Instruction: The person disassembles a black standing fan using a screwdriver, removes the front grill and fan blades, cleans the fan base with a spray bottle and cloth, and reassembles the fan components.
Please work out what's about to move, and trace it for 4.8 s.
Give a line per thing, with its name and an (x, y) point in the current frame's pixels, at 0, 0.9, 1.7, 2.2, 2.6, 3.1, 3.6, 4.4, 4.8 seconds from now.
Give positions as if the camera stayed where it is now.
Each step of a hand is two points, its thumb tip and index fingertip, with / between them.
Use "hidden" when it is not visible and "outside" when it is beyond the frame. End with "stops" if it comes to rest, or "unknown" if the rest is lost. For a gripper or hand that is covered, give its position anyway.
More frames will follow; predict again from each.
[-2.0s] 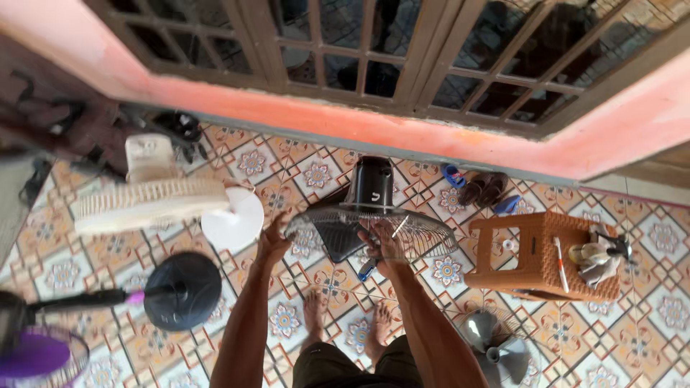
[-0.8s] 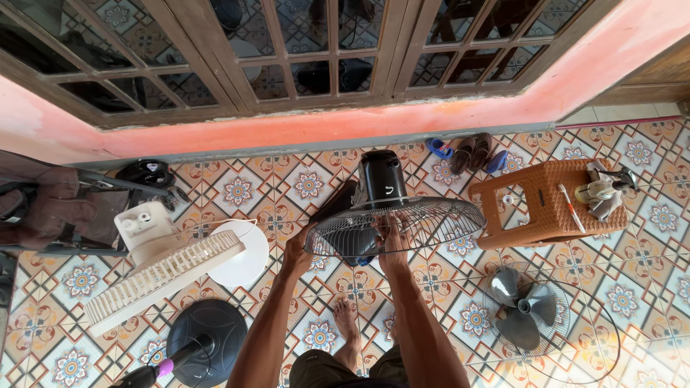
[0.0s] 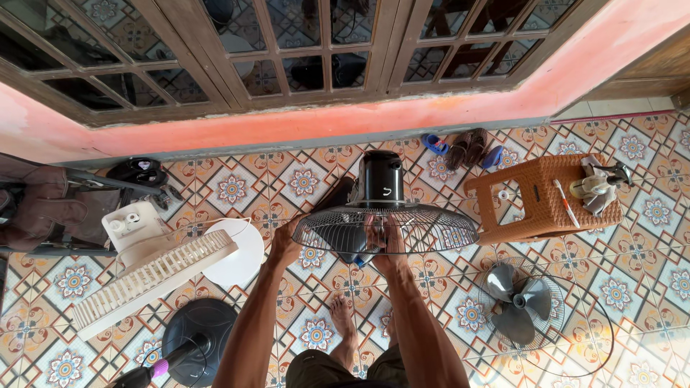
round wire rear fan grill: (385, 228) (388, 219) (384, 203) stops
blue-handled screwdriver: (367, 257) (375, 252) (374, 245) (374, 242) (375, 244) (404, 261) (506, 255) (567, 202) (570, 194)
left hand: (305, 227)/(305, 214) (308, 222)/(310, 215) (306, 223)/(306, 225) (305, 228)/(310, 220) (305, 233)/(312, 225) (347, 264)/(332, 284) (498, 261)/(493, 253) (560, 195)/(552, 186) (551, 200)/(544, 188)
right hand: (391, 215)/(380, 221) (391, 209)/(373, 214) (387, 197)/(375, 206) (389, 200)/(376, 206) (387, 198)/(388, 206) (421, 224)/(406, 228) (570, 250)/(554, 248) (604, 233)/(595, 231) (590, 231)/(588, 229)

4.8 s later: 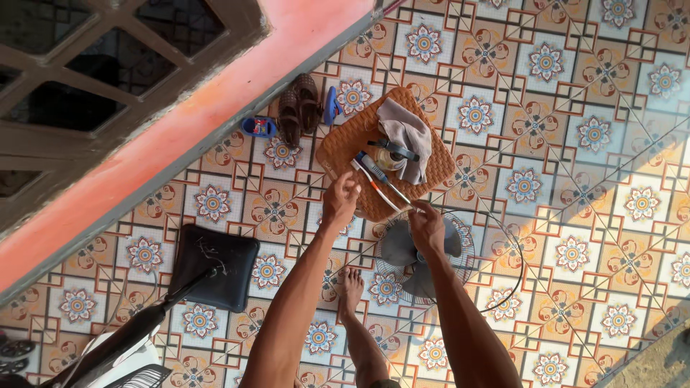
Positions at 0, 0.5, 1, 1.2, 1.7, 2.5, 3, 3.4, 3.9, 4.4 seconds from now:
small white grill lock nut: outside outside outside outside (60, 383) (66, 384) (67, 387) outside outside outside
left hand: (358, 187)/(349, 171) (274, 275)/(275, 265) outside outside outside outside outside outside outside outside
right hand: (414, 209)/(416, 201) (280, 253)/(279, 248) outside outside (65, 386)/(95, 350) (67, 385)/(97, 355) (68, 376)/(90, 363) outside/(63, 381) outside outside

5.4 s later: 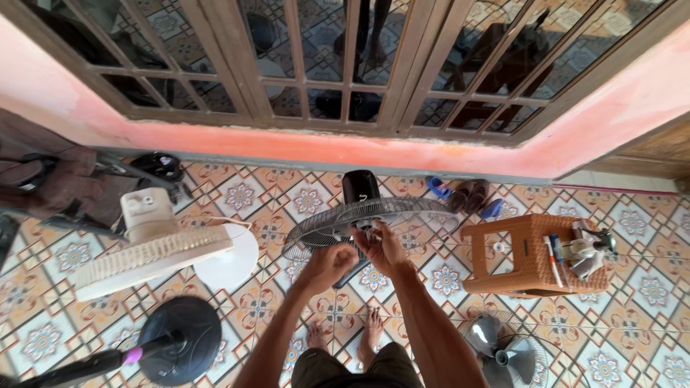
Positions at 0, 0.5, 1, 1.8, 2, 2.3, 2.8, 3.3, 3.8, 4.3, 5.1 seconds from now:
round wire rear fan grill: (368, 222) (376, 219) (382, 211) (373, 220) (374, 223) (374, 224) (369, 220) (375, 227) (377, 224) (374, 243) (441, 334)
small white grill lock nut: (364, 225) (370, 219) (377, 212) (371, 219) (371, 221) (372, 222) (366, 219) (373, 226) (373, 222) (374, 250) (448, 352)
left hand: (352, 261)/(351, 262) (292, 242)/(292, 234) (299, 237)/(299, 236) (291, 236)/(287, 224) (290, 237)/(290, 227) (294, 237)/(292, 225) (285, 237)/(285, 225) (291, 236)/(290, 226) (292, 237)/(291, 226) (288, 251)/(291, 235) (383, 306)/(379, 300)
right hand: (377, 220)/(366, 227) (376, 218)/(374, 220) (365, 222)/(385, 214) (359, 223)/(375, 219) (367, 232)/(382, 231) (368, 227)/(370, 224) (356, 243)/(366, 235) (386, 236)/(378, 240) (377, 227)/(367, 223) (380, 248)/(372, 246) (477, 355)/(468, 352)

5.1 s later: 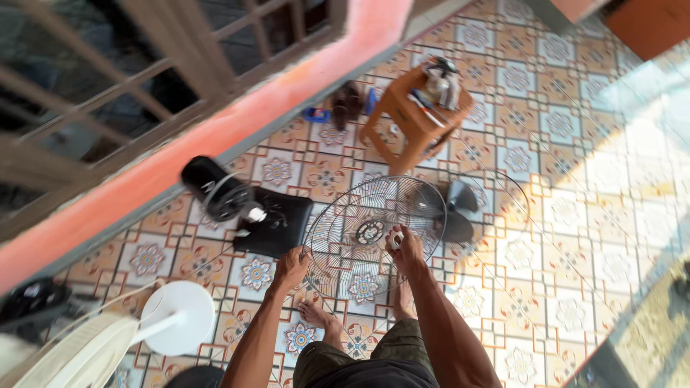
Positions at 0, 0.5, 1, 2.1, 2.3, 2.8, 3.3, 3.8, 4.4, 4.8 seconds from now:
round wire rear fan grill: (373, 234) (436, 226) (452, 221) (446, 218) (438, 212) stops
small white grill lock nut: (396, 239) (459, 245) (461, 221) stops
thin white cord loop: (219, 185) (219, 185) (219, 185) (219, 185) (219, 185) (219, 185) (219, 185) (228, 192) (272, 173) (306, 165)
left hand: (308, 253)/(304, 251) (396, 234)/(392, 239) (414, 227)/(400, 229) (437, 229)/(429, 228) (441, 230)/(432, 227) (384, 222)/(377, 220) (237, 226)/(232, 221) (226, 225)/(215, 219) (271, 187)/(275, 187) (299, 219)/(303, 224)
right hand: (402, 227)/(395, 230) (477, 223)/(471, 225) (507, 231)/(526, 240) (465, 230)/(466, 228) (453, 232)/(451, 231) (409, 202)/(402, 198) (307, 190)/(300, 186) (286, 179)/(280, 175) (271, 146)/(270, 161) (302, 108)/(298, 105)

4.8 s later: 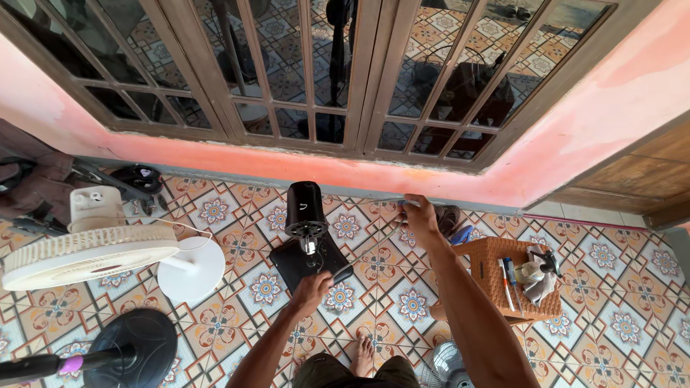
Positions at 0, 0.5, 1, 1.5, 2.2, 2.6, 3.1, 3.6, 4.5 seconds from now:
clear spray bottle with black trigger: (533, 269) (533, 269) (533, 269) (533, 269) (533, 269) (533, 269) (533, 269) (533, 269) (452, 311)
thin white cord loop: (373, 244) (360, 222) (350, 208) (339, 198) hidden hidden hidden hidden hidden
left hand: (330, 278)/(330, 285) (325, 278)/(322, 269) (334, 254)/(331, 246) (324, 241)/(318, 212) (336, 258)/(336, 249) (368, 276)/(370, 271) (417, 289)/(420, 284) (455, 299)/(455, 294) (466, 307)/(460, 281)
right hand: (408, 202)/(407, 197) (386, 202)/(384, 201) (373, 206)/(373, 199) (356, 191)/(359, 186) (358, 203)/(359, 201) (410, 244)/(408, 243) (499, 292)/(493, 302) (527, 276)/(558, 273) (492, 254)/(484, 247)

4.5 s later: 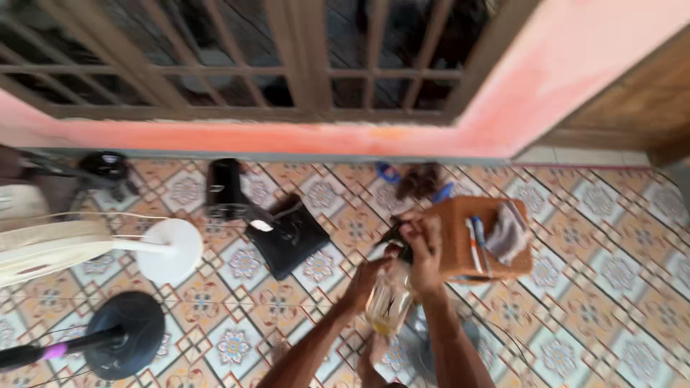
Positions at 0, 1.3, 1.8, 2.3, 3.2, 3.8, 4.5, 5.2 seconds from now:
clear spray bottle with black trigger: (390, 291) (239, 326) (246, 332) (255, 330) (294, 304) (303, 297) stops
left hand: (401, 285)/(398, 257) (209, 315)/(245, 327) (222, 321)/(254, 331) (225, 328)/(242, 340) (253, 302)/(259, 305) (270, 285)/(273, 283) (275, 285)/(277, 285) (279, 274)/(280, 275)
right hand: (409, 228)/(405, 219) (211, 280)/(218, 293) (225, 287)/(229, 293) (252, 285)/(252, 291) (278, 275)/(277, 278) (288, 278)/(290, 279) (288, 287)/(291, 287) (287, 279)/(291, 277)

